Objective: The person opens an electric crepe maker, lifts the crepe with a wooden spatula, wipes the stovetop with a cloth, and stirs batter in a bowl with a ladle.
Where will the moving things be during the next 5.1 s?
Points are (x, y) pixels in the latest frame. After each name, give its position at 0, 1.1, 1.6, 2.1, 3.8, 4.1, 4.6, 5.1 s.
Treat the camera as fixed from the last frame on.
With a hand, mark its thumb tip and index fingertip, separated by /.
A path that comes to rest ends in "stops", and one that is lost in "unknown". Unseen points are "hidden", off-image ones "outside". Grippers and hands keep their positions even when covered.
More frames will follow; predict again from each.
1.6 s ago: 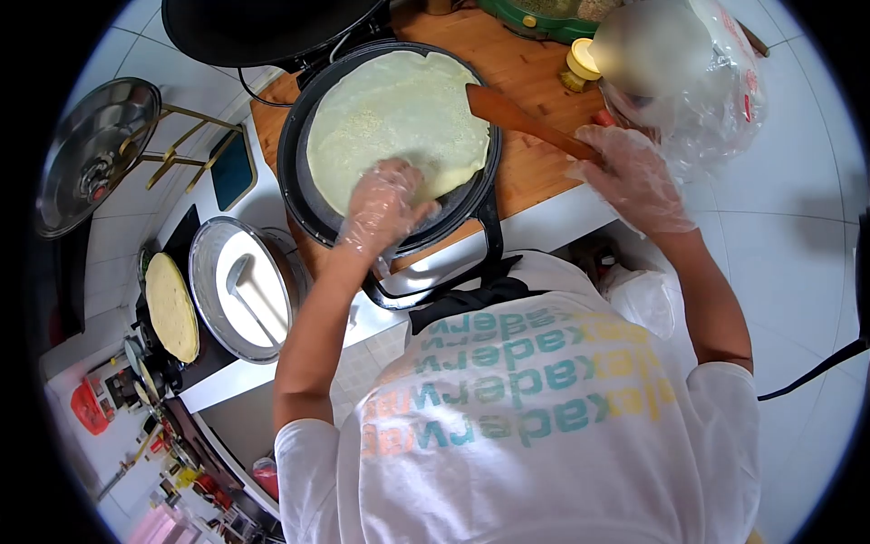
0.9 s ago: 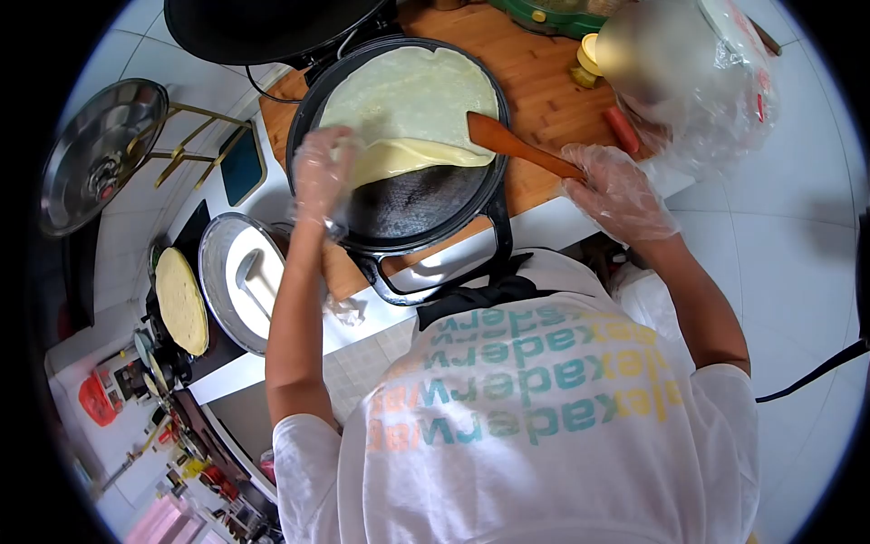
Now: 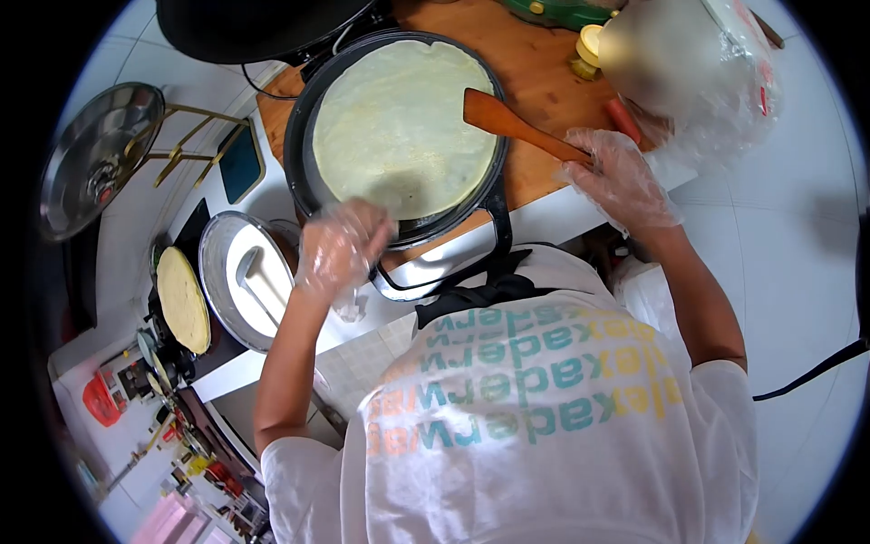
pale thin crepe: (404, 129) (404, 129) (373, 147) (391, 139) stops
wooden spatula: (525, 129) (364, 103) (290, 360) (289, 385) (278, 408) (269, 403) (276, 388) (234, 372)
black electric crepe maker lid: (265, 19) (265, 19) (265, 19) (265, 19) (265, 19) (265, 19) outside (261, 10)
left hand: (387, 228)/(383, 205) (266, 251)/(295, 204) (284, 339)/(295, 303) (283, 362)/(292, 329) (271, 383)/(276, 348) (268, 383)/(273, 368) (281, 378)/(279, 372) (232, 382)/(240, 350)
right hand: (578, 165)/(576, 146) (437, 180)/(434, 157) (344, 185)/(325, 149) (372, 145)/(365, 111) unknown

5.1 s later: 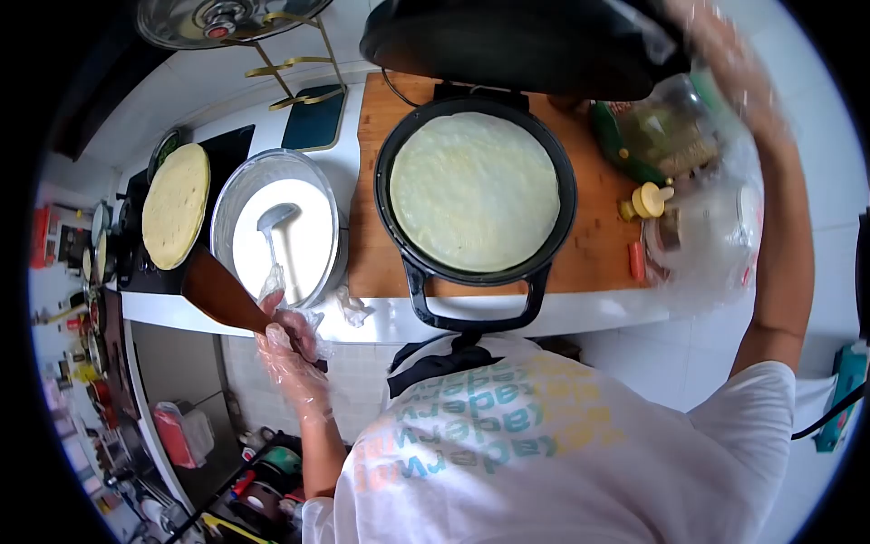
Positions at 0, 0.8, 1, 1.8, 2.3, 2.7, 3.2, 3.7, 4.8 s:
wooden spatula: (247, 311) (458, 231) (504, 217) (505, 199) stops
black electric crepe maker lid: (523, 41) (483, 179) (483, 187) stops
orange carrot piece: (636, 261) (636, 261) (636, 261) (636, 261) (636, 261) (636, 261) (630, 242) (456, 497) hidden
left hand: (265, 321)/(278, 293) (449, 268)/(439, 238) (504, 241)/(501, 215) (492, 309)/(485, 326) (381, 462)/(386, 476) (345, 490)/(349, 509) (408, 481)/(412, 498) (447, 518)/(413, 505) outside
right hand: (667, 1)/(650, 8) (536, 346)/(540, 321) (580, 355)/(584, 337) (689, 342)/(693, 327) (597, 369)/(596, 362) (594, 331)/(598, 322) (621, 250)/(629, 245) (454, 505)/(428, 482) outside

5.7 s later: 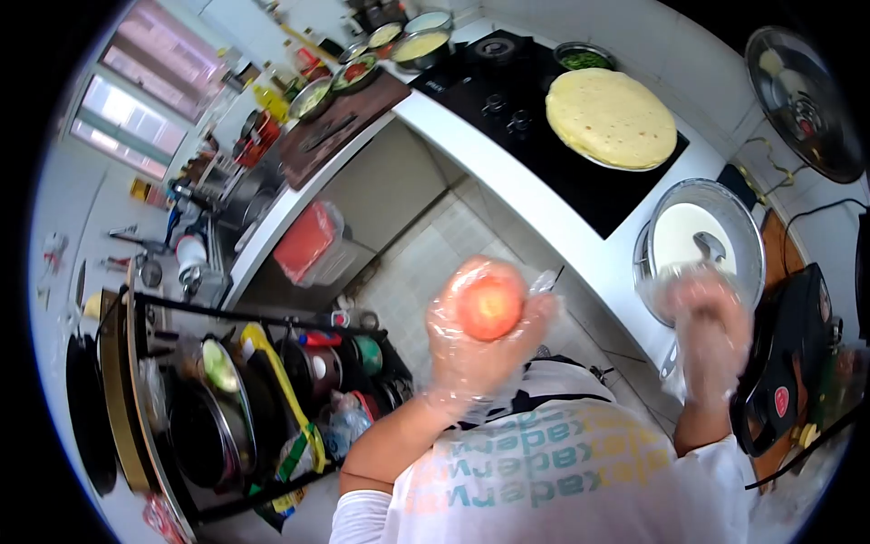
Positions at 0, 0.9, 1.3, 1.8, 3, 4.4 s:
orange carrot piece: (489, 306) (369, 227) (380, 213) (402, 211) (437, 205) (430, 242)
metal ladle: (708, 258) (708, 258) (708, 258) (708, 258) (708, 258) (720, 320)
left hand: (544, 300)/(517, 299) (402, 236)/(387, 229) (411, 224)/(397, 217) (431, 224)/(417, 217) (455, 225)/(455, 218) (451, 258)/(445, 249)
right hand: (694, 314)/(671, 304) (591, 141)/(554, 119) (577, 131)/(511, 128) (581, 232)/(563, 215) (535, 291)/(540, 268) (705, 386)/(702, 395)

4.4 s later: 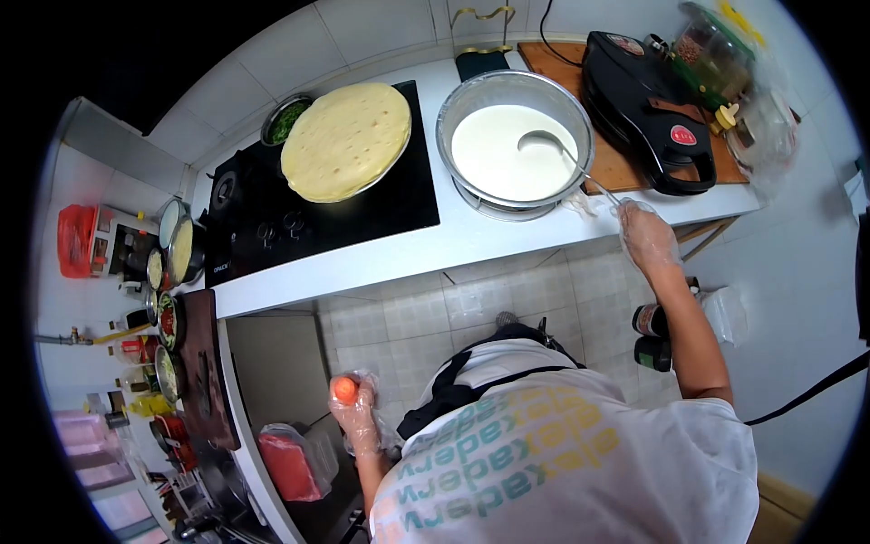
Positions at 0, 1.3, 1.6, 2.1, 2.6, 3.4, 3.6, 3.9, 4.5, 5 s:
orange carrot piece: (344, 390) (337, 401) (337, 402) (341, 384) (337, 395) (348, 398) (344, 406) (337, 408) (366, 298) (371, 302)
metal ladle: (576, 166) (546, 144) (532, 170) (583, 171) (551, 167) stops
crumpled white wiping cloth: (580, 205) (580, 205) (580, 205) (580, 205) (580, 205) (578, 206) (544, 224) (440, 224) (457, 205) (370, 247)
left hand: (368, 380)/(358, 381) (348, 390)/(338, 385) (349, 388)/(341, 389) (363, 372)/(350, 371) (354, 382)/(343, 382) (369, 387)/(354, 384) (363, 393)/(350, 391) (357, 395)/(343, 394) (376, 305)/(364, 291) (368, 308)/(366, 292)
right hand: (624, 213)/(630, 219) (582, 186)/(589, 190) (579, 207)/(590, 219) (631, 208)/(640, 214) (605, 199)/(610, 178) (576, 219)/(573, 205) (542, 238)/(540, 226) (451, 240)/(442, 225) (457, 211)/(458, 207) (369, 254)/(367, 248)

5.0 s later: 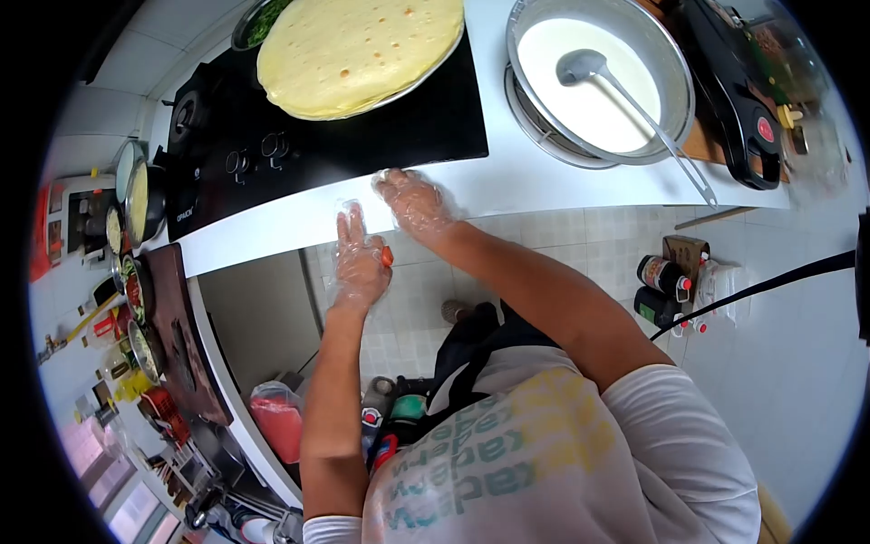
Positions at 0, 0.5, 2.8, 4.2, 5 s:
orange carrot piece: (386, 256) (389, 259) (234, 296) stops
crumpled white wiping cloth: (383, 180) (534, 184) (300, 149) (239, 146) (309, 147)
left hand: (382, 264)/(378, 242) (380, 269)/(379, 254) (233, 298)/(230, 288) stops
right hand: (385, 192)/(381, 182) (533, 194)/(531, 181) (315, 152)/(314, 147) (250, 168)/(241, 153) (328, 162)/(319, 148)

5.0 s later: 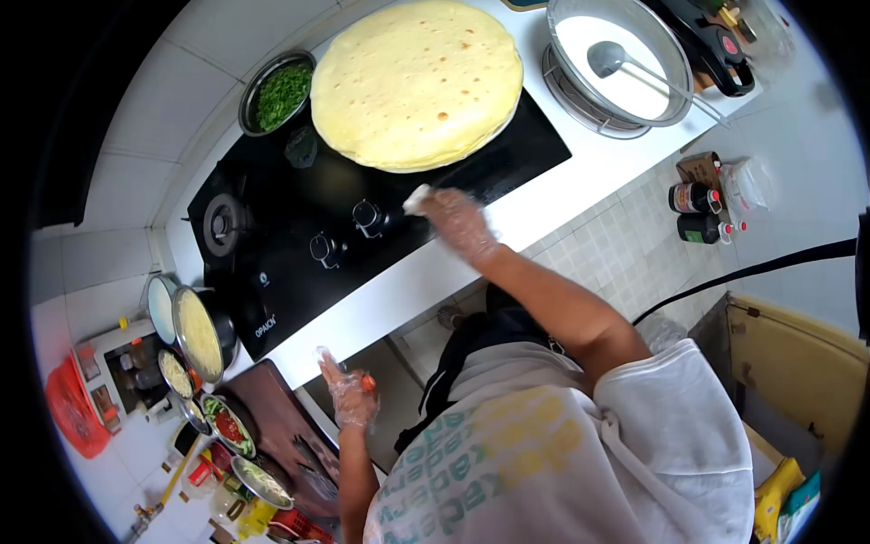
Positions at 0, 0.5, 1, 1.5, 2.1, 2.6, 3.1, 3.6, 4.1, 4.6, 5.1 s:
orange carrot piece: (367, 384) (366, 382) (363, 381) (362, 379) (368, 379) (366, 377) (351, 389) (325, 405) (321, 418) (331, 385) (331, 384)
crumpled white wiping cloth: (419, 200) (522, 104) (519, 62) (568, 136) (539, 99) (473, 182) (255, 276) (307, 331) (271, 357) (421, 251) (457, 228)
left hand: (371, 387)/(361, 375) (372, 385)/(361, 377) (366, 368)/(347, 356) (369, 374)/(356, 367) (372, 381)/(359, 375) (365, 379)/(359, 373) (350, 389)/(343, 385) (325, 402)/(315, 399) (323, 417)/(311, 411) (333, 389)/(323, 377) (339, 389)/(322, 359)
right hand: (441, 209)/(429, 198) (523, 126)/(513, 113) (523, 71)/(512, 66) (568, 152)/(566, 139) (546, 113)/(540, 101) (485, 197)/(471, 186) (272, 290)/(259, 281) (323, 331)/(314, 335) (292, 372)/(281, 366) (436, 268)/(425, 262) (475, 243)/(462, 228)

